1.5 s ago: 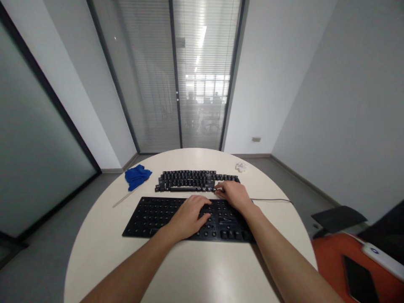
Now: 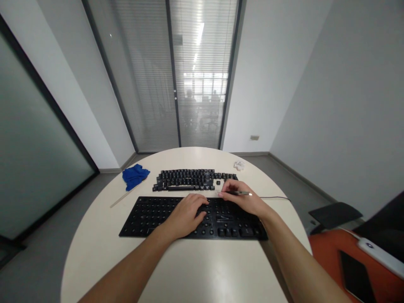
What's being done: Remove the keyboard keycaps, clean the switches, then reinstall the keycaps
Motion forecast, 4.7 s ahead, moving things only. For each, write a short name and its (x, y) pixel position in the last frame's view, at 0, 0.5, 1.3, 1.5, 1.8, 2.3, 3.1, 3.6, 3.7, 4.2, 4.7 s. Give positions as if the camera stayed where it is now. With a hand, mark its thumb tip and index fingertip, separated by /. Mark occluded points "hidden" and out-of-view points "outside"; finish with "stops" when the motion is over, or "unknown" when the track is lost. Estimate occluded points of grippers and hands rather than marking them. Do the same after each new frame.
keycap puller: (236, 193) (225, 206) (223, 209) (223, 207) (223, 198) (219, 194) (218, 194) (217, 194) (217, 194) (218, 191) (221, 190)
black keycap: hidden hidden hidden hidden (214, 216) (209, 207) (208, 209) (208, 211) (208, 211) (207, 205) (207, 201)
left hand: (203, 212)/(210, 205) (201, 212)/(208, 206) (201, 212)/(208, 206) (201, 212)/(208, 206) (204, 212)/(209, 205) (207, 211)/(210, 206) (204, 210)/(209, 209) (207, 215)/(209, 210) (207, 215)/(209, 210) (207, 208)/(206, 203) (205, 204)/(206, 201)
right hand: (218, 192)/(223, 193) (211, 217)/(220, 220) (217, 223)/(216, 218) (216, 220)/(217, 213) (216, 204)/(217, 200) (215, 202)/(214, 193) (212, 202)/(214, 200) (211, 204)/(214, 200) (211, 203)/(214, 201) (210, 199)/(213, 196) (211, 197)/(214, 193)

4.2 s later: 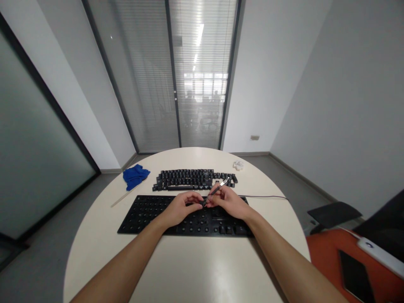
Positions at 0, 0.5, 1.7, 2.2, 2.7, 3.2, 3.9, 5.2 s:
keycap puller: (216, 190) (218, 189) (219, 192) (218, 192) (213, 198) (225, 182) (221, 183) (223, 206)
black keycap: (205, 204) (205, 200) (201, 197) (202, 197) (202, 198) (209, 192) (216, 187) (215, 186)
left hand: (204, 207)/(203, 202) (203, 203)/(204, 199) (201, 199)/(202, 197) (200, 198)/(202, 196) (202, 200)/(202, 198) (204, 200)/(203, 198) (204, 201)/(204, 198) (207, 235)/(211, 213)
right hand: (208, 197)/(211, 195) (208, 195)/(211, 192) (210, 198)/(212, 198) (209, 194)/(206, 193) (205, 202)/(202, 199) (220, 186)/(220, 185) (219, 186)/(220, 187) (214, 218)/(212, 217)

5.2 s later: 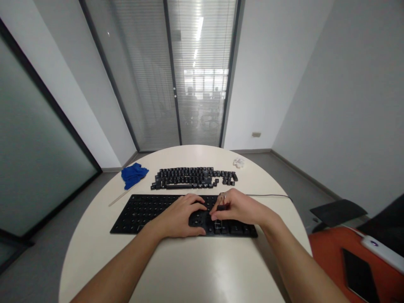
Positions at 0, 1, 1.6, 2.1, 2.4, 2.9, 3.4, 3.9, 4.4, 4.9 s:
keycap puller: (222, 206) (224, 197) (217, 192) (217, 191) (218, 194) (218, 193) (222, 190) (225, 182) stops
black keycap: hidden (214, 215) (206, 205) (203, 204) (203, 201) (201, 195) (207, 190) (219, 185) stops
left hand: (205, 235)/(209, 213) (205, 227)/(208, 211) (203, 208)/(207, 203) (203, 206)/(204, 204) (202, 200)/(203, 200) (200, 201)/(200, 193) (201, 202)/(201, 194) (204, 218)/(208, 207) stops
right hand: (212, 218)/(211, 218) (214, 206)/(213, 203) (207, 198)/(208, 191) (208, 197)/(211, 189) (209, 199)/(212, 194) (207, 193)/(202, 194) (209, 193)/(207, 187) (223, 186)/(223, 185) (219, 186)/(218, 183) (218, 183)/(218, 180)

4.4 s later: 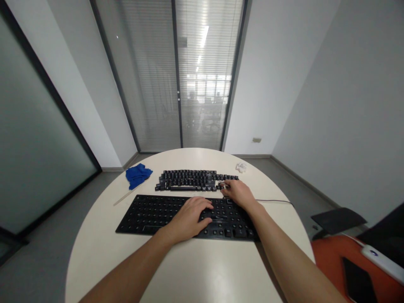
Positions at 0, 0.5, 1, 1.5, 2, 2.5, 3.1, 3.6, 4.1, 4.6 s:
keycap puller: (227, 186) (228, 186) (234, 197) (233, 214) (229, 213) (229, 197) (222, 194) (221, 194) stops
black keycap: hidden hidden hidden hidden hidden (219, 212) (212, 208) (211, 209) (210, 206) (210, 203)
left hand: (210, 220)/(214, 210) (211, 221)/(215, 210) (215, 236)/(217, 208) (213, 236)/(215, 207) (212, 236)/(215, 208) (213, 222)/(216, 205) (211, 211)/(212, 207) stops
right hand: (224, 189)/(223, 187) (223, 187)/(223, 184) (230, 188)/(225, 196) (226, 228)/(228, 225) (227, 228)/(225, 225) (220, 206)/(220, 205) (216, 201)/(216, 189) (216, 204)/(213, 184) (215, 199)/(214, 184) (214, 198)/(216, 190)

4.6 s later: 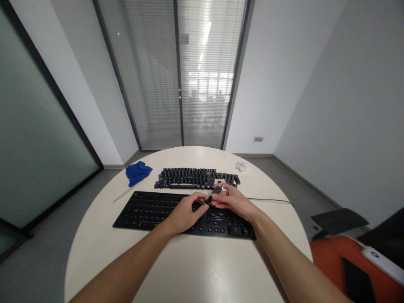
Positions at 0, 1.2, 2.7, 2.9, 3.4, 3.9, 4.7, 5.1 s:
keycap puller: (217, 191) (216, 191) (216, 195) (218, 195) (235, 185) (233, 185) stops
black keycap: (208, 201) (207, 202) (202, 200) (204, 200) (224, 190) (226, 189) (224, 187) (224, 186)
left hand: (207, 207)/(210, 200) (208, 207)/(209, 196) (198, 201)/(204, 200) (198, 202)/(203, 197) (204, 208)/(208, 202) (206, 213)/(211, 206) (208, 214)/(211, 211) (208, 217)/(212, 212)
right hand: (212, 196)/(214, 188) (212, 197)/(214, 189) (203, 204)/(205, 201) (204, 205)/(206, 200) (226, 189)/(228, 186) (228, 192)/(228, 189) (226, 189)/(226, 187) (226, 184)/(226, 185)

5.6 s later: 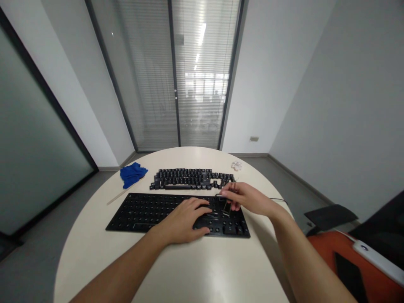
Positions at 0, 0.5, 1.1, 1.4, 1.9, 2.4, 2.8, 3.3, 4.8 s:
keycap puller: (230, 199) (237, 209) (220, 209) (214, 212) (212, 221) (228, 218) (229, 213) (231, 213) (225, 202)
left hand: (206, 231)/(214, 213) (199, 231)/(208, 213) (199, 231)/(208, 214) (199, 231)/(208, 215) (202, 234)/(207, 215) (202, 235)/(206, 214) (207, 235)/(210, 211) (206, 234)/(209, 212) (215, 214)/(217, 212)
right hand: (223, 191)/(222, 196) (226, 220)/(227, 220) (215, 216)/(218, 221) (213, 224)/(218, 229) (216, 232)/(208, 235) (225, 233)/(216, 232) (224, 233)/(223, 228) (227, 228)/(230, 226) (219, 209)/(215, 200)

